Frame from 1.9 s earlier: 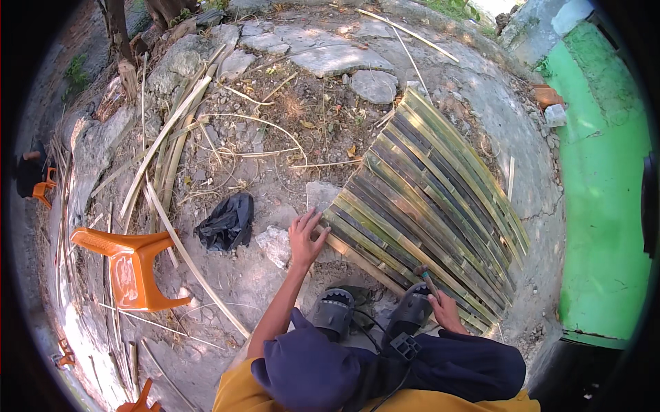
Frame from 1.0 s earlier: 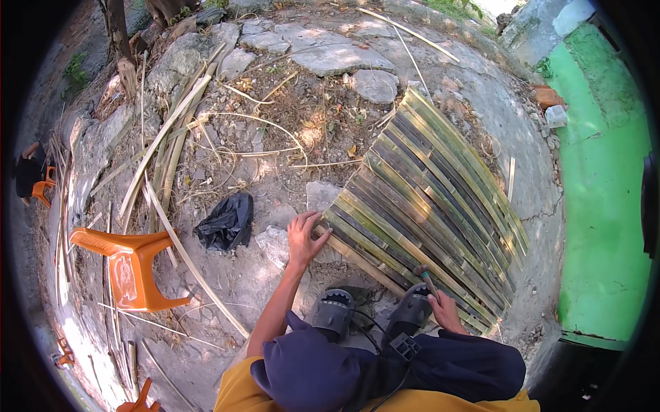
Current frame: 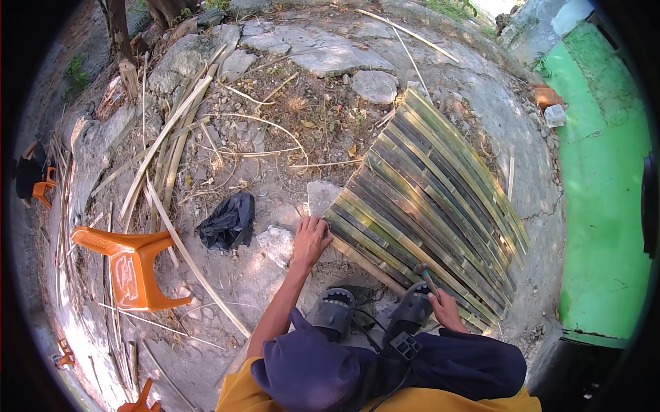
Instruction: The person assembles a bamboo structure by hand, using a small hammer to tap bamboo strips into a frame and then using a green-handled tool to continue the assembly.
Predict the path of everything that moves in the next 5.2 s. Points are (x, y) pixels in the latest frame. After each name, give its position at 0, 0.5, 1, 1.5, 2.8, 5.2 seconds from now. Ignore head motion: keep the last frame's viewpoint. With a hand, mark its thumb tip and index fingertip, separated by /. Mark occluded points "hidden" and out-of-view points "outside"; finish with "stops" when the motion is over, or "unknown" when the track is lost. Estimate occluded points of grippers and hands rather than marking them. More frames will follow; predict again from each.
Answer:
small hammer with green handle: (434, 291) (434, 291) (433, 291) (435, 293) (400, 240) (347, 254)
left hand: (329, 234)/(325, 225) (329, 233)/(324, 224) (327, 232)/(324, 224) (330, 233)/(324, 225) (330, 253)/(320, 224) (344, 243)/(324, 205)
right hand: (430, 292)/(436, 296) (430, 293)/(436, 297) (430, 293)/(436, 298) (430, 293)/(435, 297) (400, 224)/(386, 229) (350, 241)/(344, 238)

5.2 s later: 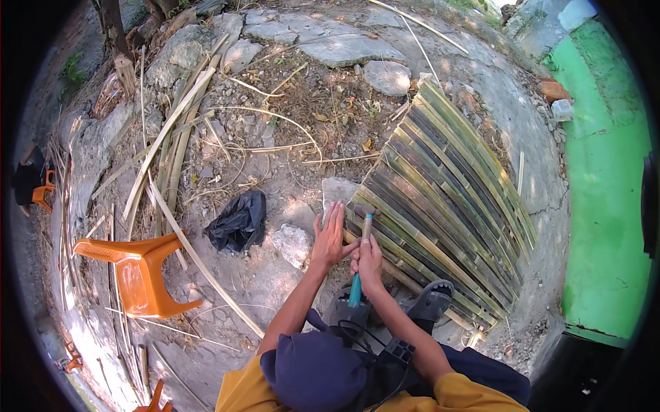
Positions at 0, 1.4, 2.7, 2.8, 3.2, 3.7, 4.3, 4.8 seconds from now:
small hammer with green handle: (363, 252) (383, 262) (361, 256) (362, 255) (359, 255) (364, 254) (381, 254) (402, 245)
left hand: (359, 240)/(339, 202) (351, 197)/(347, 193) (339, 201)/(341, 196) (340, 201)/(341, 196) (340, 201)/(342, 197) (339, 201)/(342, 196) (348, 206)/(344, 197) (344, 200)/(341, 194)
right hand: (367, 239)/(360, 236) (379, 255)/(384, 244) (363, 241)/(361, 242) (363, 241)/(362, 241) (359, 241)/(358, 241) (362, 239)/(361, 239) (379, 241)/(383, 232) (388, 241)/(407, 224)

